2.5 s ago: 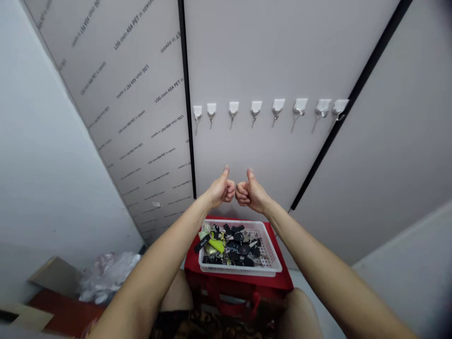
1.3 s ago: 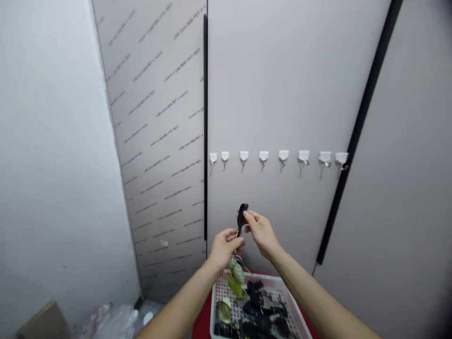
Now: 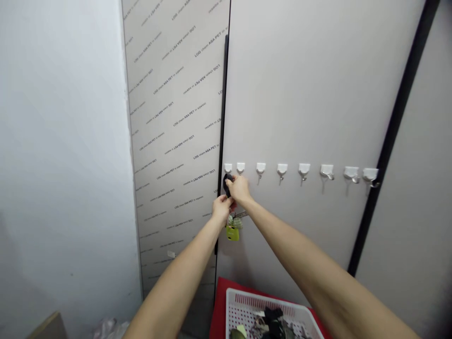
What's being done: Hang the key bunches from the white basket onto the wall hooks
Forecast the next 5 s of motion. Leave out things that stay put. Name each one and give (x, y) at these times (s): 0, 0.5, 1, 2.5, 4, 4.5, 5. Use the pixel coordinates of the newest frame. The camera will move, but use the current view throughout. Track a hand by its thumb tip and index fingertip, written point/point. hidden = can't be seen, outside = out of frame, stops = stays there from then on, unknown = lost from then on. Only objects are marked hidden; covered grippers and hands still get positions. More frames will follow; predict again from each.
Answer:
key bunch with black strap and lime tag: (232, 217) (226, 214) (227, 217) (223, 209) stops
black car fob with braided strap: hidden hidden hidden (272, 325) (251, 219) (242, 205) (240, 208)
left hand: (236, 196)/(232, 200) (229, 199)/(230, 205) (228, 201)/(229, 204) (258, 328)/(256, 318) (254, 205)/(251, 210) (246, 193)/(245, 200) (244, 199)/(246, 203)
right hand: (227, 180)/(227, 183) (230, 179)/(231, 183) (228, 180)/(229, 186) (279, 330)/(273, 320) (247, 193)/(249, 190) (240, 183)/(241, 181) (240, 188)/(241, 187)

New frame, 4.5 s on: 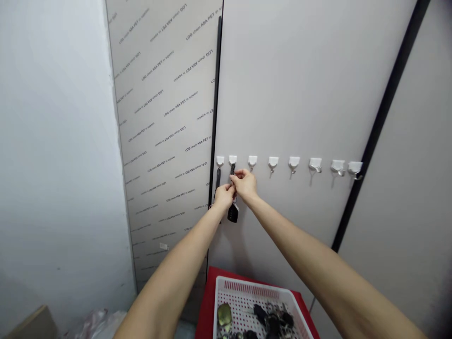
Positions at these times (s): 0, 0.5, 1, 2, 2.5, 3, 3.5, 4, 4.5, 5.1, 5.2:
key bunch with brass heart pendant: (225, 318) (225, 318) (225, 318) (237, 299) (242, 291) (249, 273) (257, 199) (249, 184) (248, 189) stops
left hand: (237, 186)/(235, 192) (235, 192)/(236, 196) (248, 288)/(250, 274) (231, 311)/(235, 313) (252, 276)/(250, 268) (247, 246)/(246, 236) (254, 205)/(258, 196) (251, 195)/(251, 184) (269, 324)/(269, 303) (252, 314)/(257, 313) (263, 334)/(264, 327)
right hand: (231, 175)/(233, 174) (231, 181)/(233, 180) (264, 299)/(259, 294) (275, 314)/(272, 315) (251, 305)/(242, 292) (260, 276)/(261, 277) (262, 184)/(262, 186) (255, 173)/(251, 172) (280, 305)/(274, 302) (277, 338)/(269, 321) (275, 338)/(268, 321)

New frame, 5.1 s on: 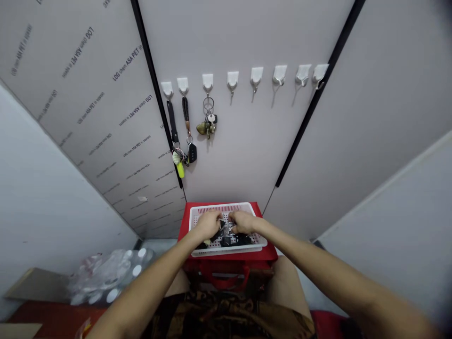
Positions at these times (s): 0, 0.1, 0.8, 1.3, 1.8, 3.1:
black-headed keys with silver clip: (227, 234) (230, 233) (236, 189) (233, 119) (230, 125) (230, 124)
left hand: (218, 223)/(222, 221) (226, 232)/(227, 228) (232, 187)/(235, 184) (234, 116)/(234, 117) (231, 138)/(229, 135) (220, 204)/(219, 198)
right hand: (236, 231)/(232, 223) (235, 231)/(231, 224) (235, 166)/(237, 163) (236, 91)/(242, 87) (241, 102)/(239, 103) (220, 207)/(221, 208)

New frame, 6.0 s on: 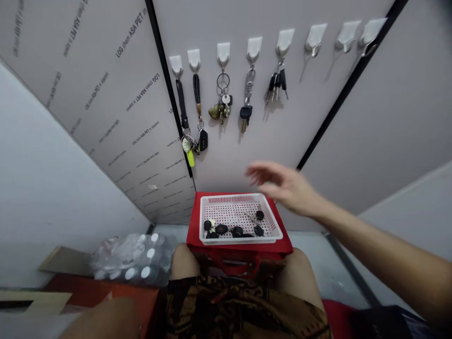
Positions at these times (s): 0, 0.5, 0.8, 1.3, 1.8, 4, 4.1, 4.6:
bunch of black and silver keys: (258, 221) (258, 221) (258, 221) (261, 223) (264, 167) (300, 84) stops
bunch of black-headed keys: (238, 232) (238, 232) (238, 232) (238, 232) (238, 232) (238, 232) (238, 232) (249, 219)

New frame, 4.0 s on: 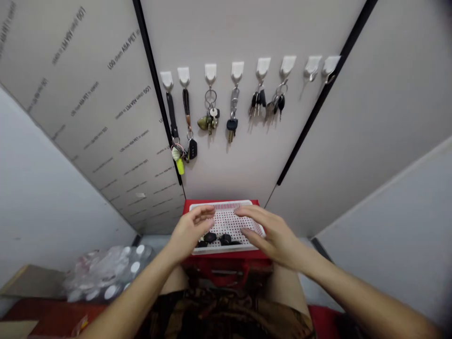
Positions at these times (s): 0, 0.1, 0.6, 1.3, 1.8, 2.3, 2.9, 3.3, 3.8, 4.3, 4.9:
bunch of black-headed keys: (226, 239) (226, 239) (235, 229) (240, 196) (262, 175) (315, 85) (301, 102) stops
small bunch of black-headed keys: (210, 237) (210, 237) (210, 237) (210, 237) (210, 237) (210, 237) (210, 237) (208, 233) (229, 200) (276, 169) (293, 165)
left hand: (210, 232)/(211, 221) (214, 234)/(216, 222) (215, 229)/(219, 224) (243, 197)/(239, 187) (259, 165)/(260, 163) (325, 117)/(319, 103) (214, 223)/(219, 216) (200, 233)/(202, 236) (233, 192)/(233, 193) (265, 167)/(266, 157) (274, 160)/(274, 160)
right hand: (250, 231)/(241, 219) (236, 234)/(230, 228) (232, 220)/(232, 221) (247, 196)/(243, 183) (269, 164)/(263, 170) (330, 61)/(319, 77) (248, 191)/(240, 187) (210, 236)/(208, 234) (235, 196)/(229, 196) (274, 164)/(275, 167) (289, 156)/(285, 156)

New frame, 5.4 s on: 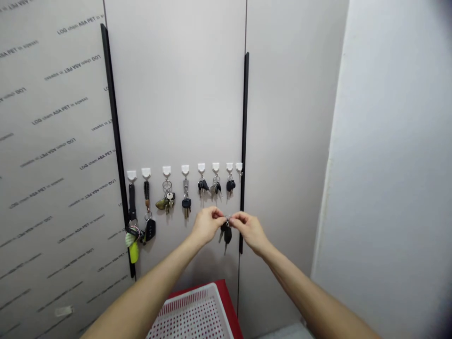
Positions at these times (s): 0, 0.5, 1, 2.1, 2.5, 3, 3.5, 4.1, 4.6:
key bunch with black strap and lime tag: (133, 231) (133, 231) (133, 231) (123, 224) (128, 228) (122, 235) (162, 327) (150, 321) (150, 321)
black car fob with braided strap: (148, 215) (148, 215) (148, 215) (148, 215) (139, 207) (137, 222) (178, 323) (176, 317) (176, 317)
key bunch with brass heart pendant: (167, 200) (167, 200) (167, 200) (167, 200) (164, 198) (160, 216) (201, 308) stops
black-headed keys with silver clip: (186, 201) (186, 201) (186, 201) (186, 201) (186, 201) (186, 201) (186, 201) (186, 175) (190, 228)
bunch of black-headed keys: (203, 186) (203, 186) (203, 186) (203, 186) (203, 186) (203, 186) (203, 186) (204, 172) (198, 226)
small bunch of black-headed keys: (226, 233) (247, 182) (240, 187) stops
left hand: (224, 219)/(223, 219) (210, 232)/(211, 231) (194, 239)/(195, 234) (139, 215)/(118, 204) (134, 201)/(135, 203) (149, 200)/(148, 205) (173, 308)/(180, 293) (185, 177)/(183, 177) (190, 231)/(197, 228)
right hand: (232, 217)/(232, 220) (244, 173)/(245, 176) (237, 191)/(236, 190) (162, 202)/(170, 189) (165, 186)/(166, 184) (154, 210)/(147, 213) (193, 262)/(187, 258) (204, 167)/(202, 167) (197, 217)/(191, 223)

